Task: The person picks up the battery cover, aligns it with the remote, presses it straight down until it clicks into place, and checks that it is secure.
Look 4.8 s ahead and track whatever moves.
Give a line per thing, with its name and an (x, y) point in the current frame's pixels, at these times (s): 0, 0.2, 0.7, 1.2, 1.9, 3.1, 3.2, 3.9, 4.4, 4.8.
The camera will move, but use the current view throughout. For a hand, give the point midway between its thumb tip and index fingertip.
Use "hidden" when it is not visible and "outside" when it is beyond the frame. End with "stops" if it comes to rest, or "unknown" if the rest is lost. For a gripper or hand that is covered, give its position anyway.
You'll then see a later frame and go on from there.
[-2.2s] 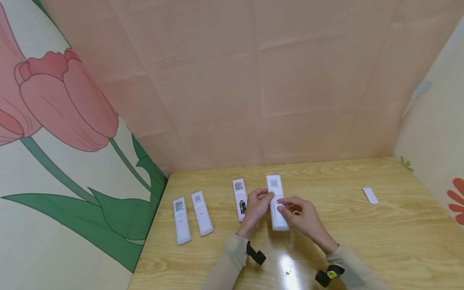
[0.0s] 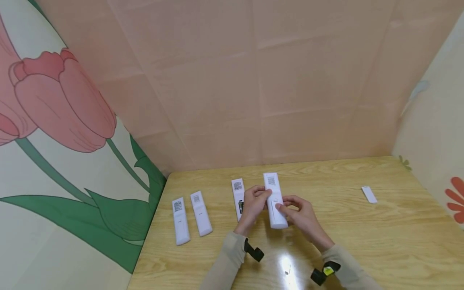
white remote control: (275, 201) (275, 200) (275, 200) (275, 200) (265, 199) (247, 197) (247, 196) (236, 195) (230, 195) (226, 196)
left hand: (279, 189) (279, 189) (279, 189) (278, 189) (270, 190) (250, 187) (249, 187) (238, 187) (232, 188) (227, 190)
right hand: (287, 202) (287, 202) (287, 202) (287, 202) (280, 208) (265, 209) (263, 209) (253, 209) (247, 210) (243, 210)

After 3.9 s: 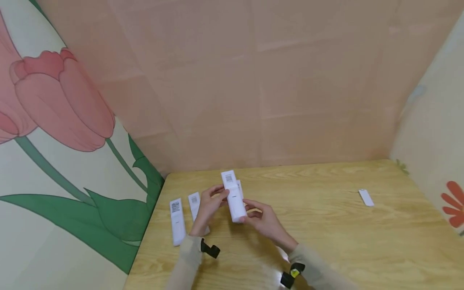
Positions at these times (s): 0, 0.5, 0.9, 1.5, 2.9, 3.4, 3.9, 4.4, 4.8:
white remote control: (233, 196) (229, 193) (225, 194) (221, 200) (219, 205) (218, 205) (218, 207) (219, 207) (218, 203)
left hand: (236, 188) (230, 189) (225, 192) (221, 196) (221, 204) (222, 205) (222, 207) (223, 209) (223, 204)
right hand: (251, 210) (245, 211) (240, 211) (235, 216) (232, 218) stops

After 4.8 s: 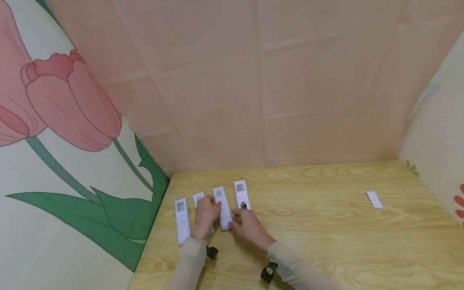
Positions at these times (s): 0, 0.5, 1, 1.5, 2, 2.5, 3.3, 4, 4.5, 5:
left hand: (227, 204) (234, 198) (244, 196) (248, 198) (250, 197) (250, 198) (251, 197) stops
right hand: (239, 220) (252, 212) (266, 204) (282, 198) (308, 190) (333, 187) (366, 186) (379, 190) (379, 195) (379, 196)

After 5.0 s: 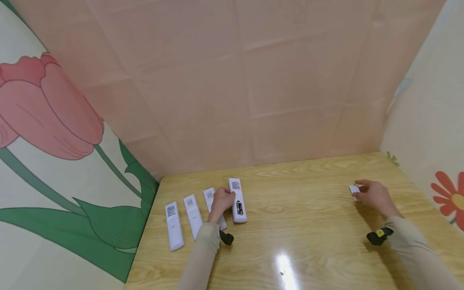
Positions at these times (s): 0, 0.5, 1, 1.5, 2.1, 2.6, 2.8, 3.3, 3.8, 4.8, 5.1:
white remote control: (238, 200) (238, 198) (239, 199) (240, 198) (240, 196) (242, 194) (243, 194) (245, 195) (248, 196) (252, 197) (252, 197)
white battery cover: (355, 193) (355, 195) (350, 192) (336, 188) (321, 187) (308, 188) (301, 189) (288, 193) (274, 198) (263, 201) (260, 203)
left hand: (241, 194) (241, 192) (241, 192) (243, 192) (243, 189) (244, 185) (245, 185) (248, 186) (251, 188) (254, 188) (255, 188)
right hand: (365, 188) (365, 190) (359, 186) (345, 181) (332, 180) (318, 180) (311, 182) (297, 187) (284, 191) (273, 194) (271, 195)

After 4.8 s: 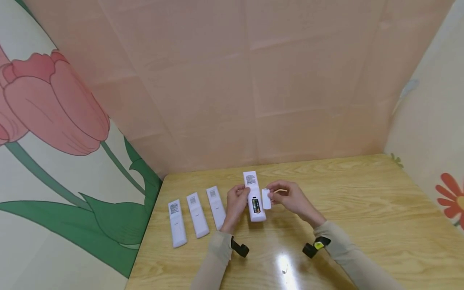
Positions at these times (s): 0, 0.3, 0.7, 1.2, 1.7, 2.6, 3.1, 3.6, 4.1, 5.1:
white battery cover: (266, 199) (264, 200) (260, 202) (258, 204) (258, 205) (258, 205) hidden hidden hidden hidden
right hand: (276, 193) (274, 194) (269, 195) (268, 197) (268, 198) (268, 195) (267, 199) (266, 201) stops

